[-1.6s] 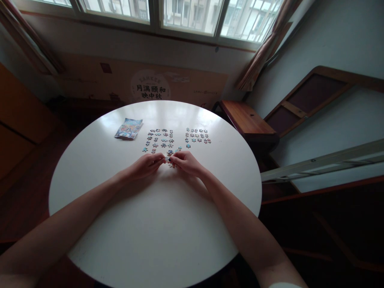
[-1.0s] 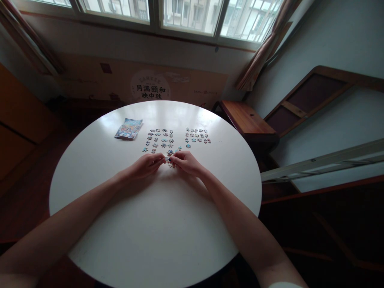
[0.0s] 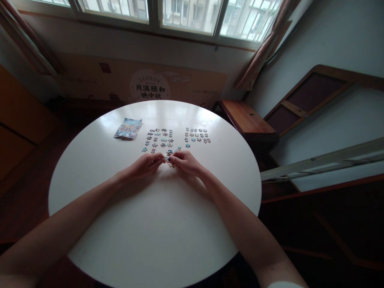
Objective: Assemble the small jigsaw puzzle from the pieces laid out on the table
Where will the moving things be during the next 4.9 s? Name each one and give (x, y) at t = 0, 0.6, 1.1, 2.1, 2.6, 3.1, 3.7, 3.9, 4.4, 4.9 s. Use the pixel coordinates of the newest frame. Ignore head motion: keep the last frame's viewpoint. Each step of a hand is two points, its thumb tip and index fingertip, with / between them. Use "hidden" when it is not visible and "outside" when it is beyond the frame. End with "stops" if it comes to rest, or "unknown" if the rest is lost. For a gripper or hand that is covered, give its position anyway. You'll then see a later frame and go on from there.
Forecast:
small teal jigsaw piece: (167, 159) (169, 158) (184, 146) (194, 146) stops
left hand: (164, 161)/(162, 165) (164, 161)/(162, 165) (165, 162)/(167, 162) (165, 164)/(165, 166) (165, 164)/(165, 165) (165, 162)/(167, 160) (165, 162)/(167, 158) (165, 163)/(164, 163) (165, 161)/(162, 164) (165, 162)/(166, 162)
right hand: (168, 157)/(172, 164) (169, 155)/(170, 160) (185, 147)/(186, 146) (190, 148)/(188, 145) (177, 159)/(179, 159) (178, 155)/(179, 156) (174, 156)/(174, 159) (170, 159)/(171, 162) (172, 156)/(169, 158) (176, 154)/(174, 154)

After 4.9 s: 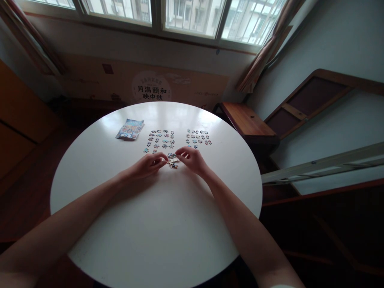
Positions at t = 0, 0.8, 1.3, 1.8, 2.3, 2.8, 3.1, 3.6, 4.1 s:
small blue-gray jigsaw piece: (176, 154) (202, 147) stops
small multicolored jigsaw piece: hidden hidden hidden hidden (174, 155) (167, 160) (193, 146) (206, 148) hidden
right hand: (177, 155)/(175, 155) (203, 146)/(202, 146) (182, 156)/(178, 154) (180, 158)/(176, 159) (175, 156)/(173, 156) (169, 162)/(166, 162) (194, 144)/(192, 144) (209, 144)/(207, 143) (203, 148)/(199, 149)

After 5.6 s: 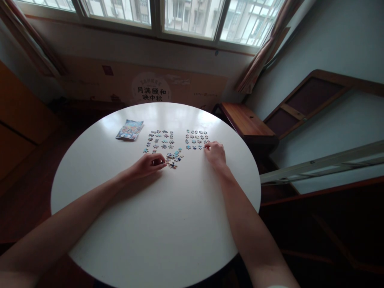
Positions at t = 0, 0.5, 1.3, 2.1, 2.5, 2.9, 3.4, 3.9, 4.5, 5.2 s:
small blue jigsaw piece: hidden hidden (180, 151) (178, 151) (178, 151) (178, 151) (178, 152) (179, 151) (212, 146) (211, 148)
right hand: (206, 148)/(204, 148) (190, 149)/(187, 148) (180, 152)/(180, 154) (179, 153)/(179, 155) (179, 153)/(179, 155) (179, 153)/(179, 154) (179, 153)/(179, 154) (180, 152)/(179, 154) (213, 148)/(212, 151) (212, 148)/(211, 148)

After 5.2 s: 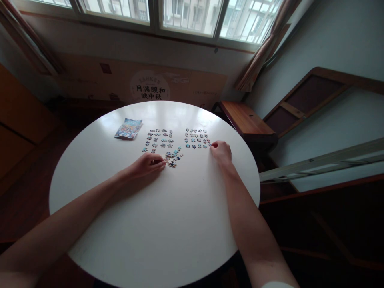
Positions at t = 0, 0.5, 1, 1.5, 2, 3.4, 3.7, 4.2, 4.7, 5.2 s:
right hand: (212, 147)/(211, 146) (209, 145)/(208, 145) (182, 156)/(180, 157) (183, 151)/(182, 153) (168, 160)/(169, 163) (169, 161)/(168, 160) stops

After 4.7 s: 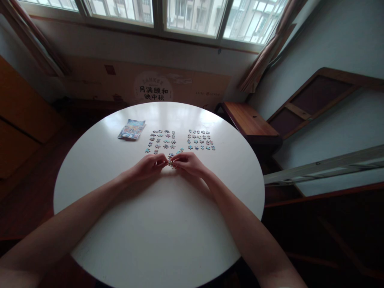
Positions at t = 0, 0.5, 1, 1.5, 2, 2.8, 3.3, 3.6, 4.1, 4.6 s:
small yellowish jigsaw piece: (170, 161) (170, 162) (170, 161) (191, 153) (191, 154) (191, 153) (190, 154) hidden hidden hidden
right hand: (172, 164)/(169, 162) (172, 164)/(169, 162) (172, 164)/(169, 162) (195, 151)/(190, 150) (193, 155)/(190, 153) (192, 154)/(192, 155) (189, 153)/(193, 156) (179, 161)/(180, 160) (175, 169)/(177, 165) (178, 168)/(179, 166)

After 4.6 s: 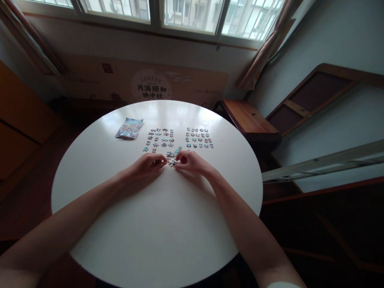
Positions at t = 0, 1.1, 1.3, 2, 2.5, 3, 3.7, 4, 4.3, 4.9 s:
small dark jigsaw piece: (176, 162) (167, 164) (168, 162) (166, 160) (170, 159) (173, 157) (174, 156) (172, 155) (181, 143) (187, 141)
left hand: (166, 164)/(165, 165) (168, 167)/(167, 167) (168, 166)/(167, 167) (168, 161)/(163, 168) (169, 164)/(167, 167) (166, 158)/(156, 165) (160, 153)/(154, 162) (162, 162)/(160, 167) (171, 171)/(173, 156) (186, 171)/(185, 153)
right hand: (176, 166)/(177, 164) (167, 167)/(170, 164) (167, 164)/(171, 161) (167, 162)/(170, 161) (169, 161)/(172, 161) (171, 161)/(174, 161) (173, 160)/(176, 159) (174, 158)/(172, 156) (181, 142)/(180, 140) (188, 141)/(187, 139)

